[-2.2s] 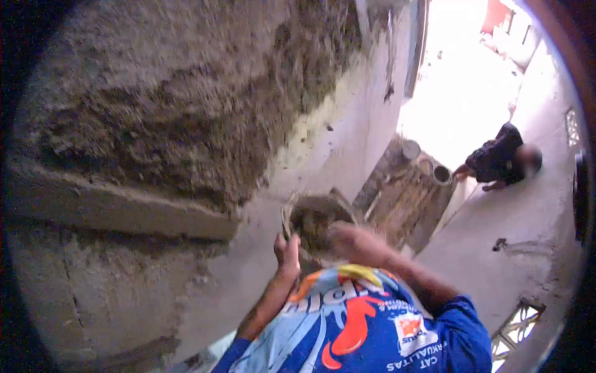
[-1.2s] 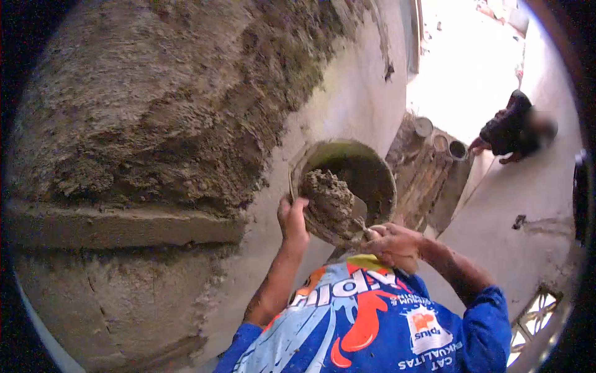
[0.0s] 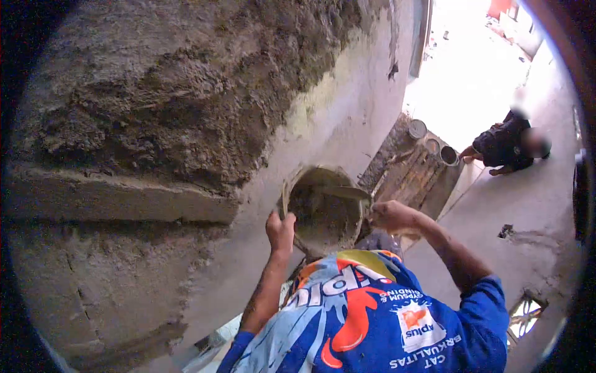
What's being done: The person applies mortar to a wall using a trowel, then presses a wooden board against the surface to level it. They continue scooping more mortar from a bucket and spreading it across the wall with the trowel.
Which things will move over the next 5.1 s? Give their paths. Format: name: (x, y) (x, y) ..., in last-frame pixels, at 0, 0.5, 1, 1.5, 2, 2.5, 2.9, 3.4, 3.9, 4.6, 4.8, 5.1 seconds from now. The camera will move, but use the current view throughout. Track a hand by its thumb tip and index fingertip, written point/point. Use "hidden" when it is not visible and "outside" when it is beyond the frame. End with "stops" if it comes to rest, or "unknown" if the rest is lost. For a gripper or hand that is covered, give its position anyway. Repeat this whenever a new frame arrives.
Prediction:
mortar-stained plastic bucket: (323, 210) (362, 187) (372, 186) (333, 189) (307, 215) (336, 185) (364, 157) (328, 174) (304, 222) (335, 193) (342, 182) (361, 187)
metal mason's trowel: (348, 194) (382, 189) (362, 213) (474, 51) (264, 68) (385, 181) (345, 190) (393, 119) hidden (336, 175) (342, 186) (356, 205)
left hand: (292, 213)/(289, 213) (325, 180)/(325, 174) (345, 176)/(344, 171) (301, 195)/(299, 192) (281, 221)/(275, 220) (315, 178)/(311, 175) (337, 151)/(332, 154) (297, 173)/(295, 171) (275, 226)/(275, 230) (306, 196)/(302, 188) (305, 185)/(302, 179) (332, 185)/(328, 183)
right hand: (374, 217)/(365, 212) (394, 207)/(395, 203) (387, 239)/(384, 241) (468, 150)/(455, 134) (304, 124)/(306, 117) (373, 212)/(373, 211) (362, 227)/(368, 228) (413, 183)/(412, 185) outside (360, 196)/(361, 197) (377, 199)/(376, 193) (384, 213)/(381, 207)

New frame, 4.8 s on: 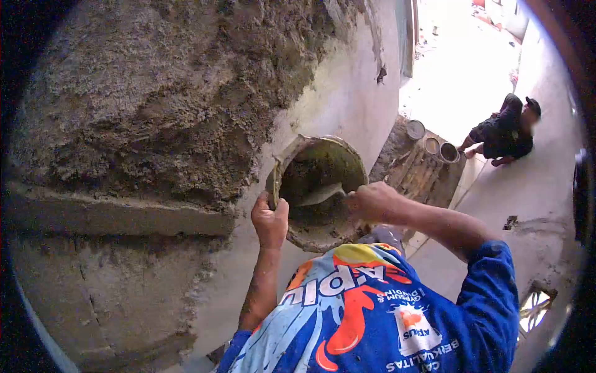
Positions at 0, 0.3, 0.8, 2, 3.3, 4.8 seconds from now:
mortar-stained plastic bucket: (318, 191) (335, 194) (351, 183) (290, 248) (350, 189) (296, 231)
metal mason's trowel: (321, 195) (344, 212) (350, 224) (203, 159) (348, 218) (430, 93)
left hand: (283, 197)/(280, 191) (306, 194)/(303, 193) (337, 191)/(330, 196) (260, 242)/(254, 239) (326, 190)/(318, 195) (271, 232)/(268, 233)
right hand: (356, 204)/(356, 198) (372, 218)/(369, 212) (362, 236)/(366, 237) (239, 210)/(235, 196) (378, 236)/(375, 229) (337, 107)/(343, 102)

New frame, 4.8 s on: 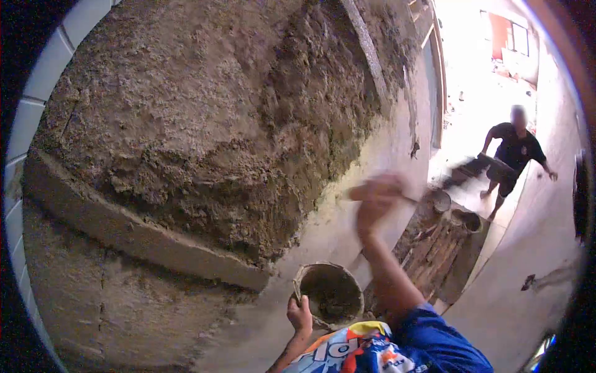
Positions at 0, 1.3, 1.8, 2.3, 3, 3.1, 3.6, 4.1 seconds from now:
mortar-stained plastic bucket: (329, 295) (346, 236) (335, 243) (323, 290) (353, 261) (354, 264) (337, 254) (328, 263)
metal mason's trowel: (461, 174) (362, 277) (345, 194) (286, 180) (353, 263) (354, 245) hidden hidden
left hand: (305, 292)/(301, 293) (335, 267)/(330, 267) (304, 258)/(308, 259) (301, 297)/(297, 294) (332, 270)/(327, 267) (335, 268)/(331, 268) (348, 264)/(342, 262) (338, 271)/(334, 264)
right hand: (384, 187)/(391, 183) (370, 304)/(371, 301) (377, 255)/(367, 253) (330, 237)/(332, 229) (380, 279)/(376, 272) (382, 268)/(378, 257) (380, 290)/(375, 278) (395, 264)/(391, 256)

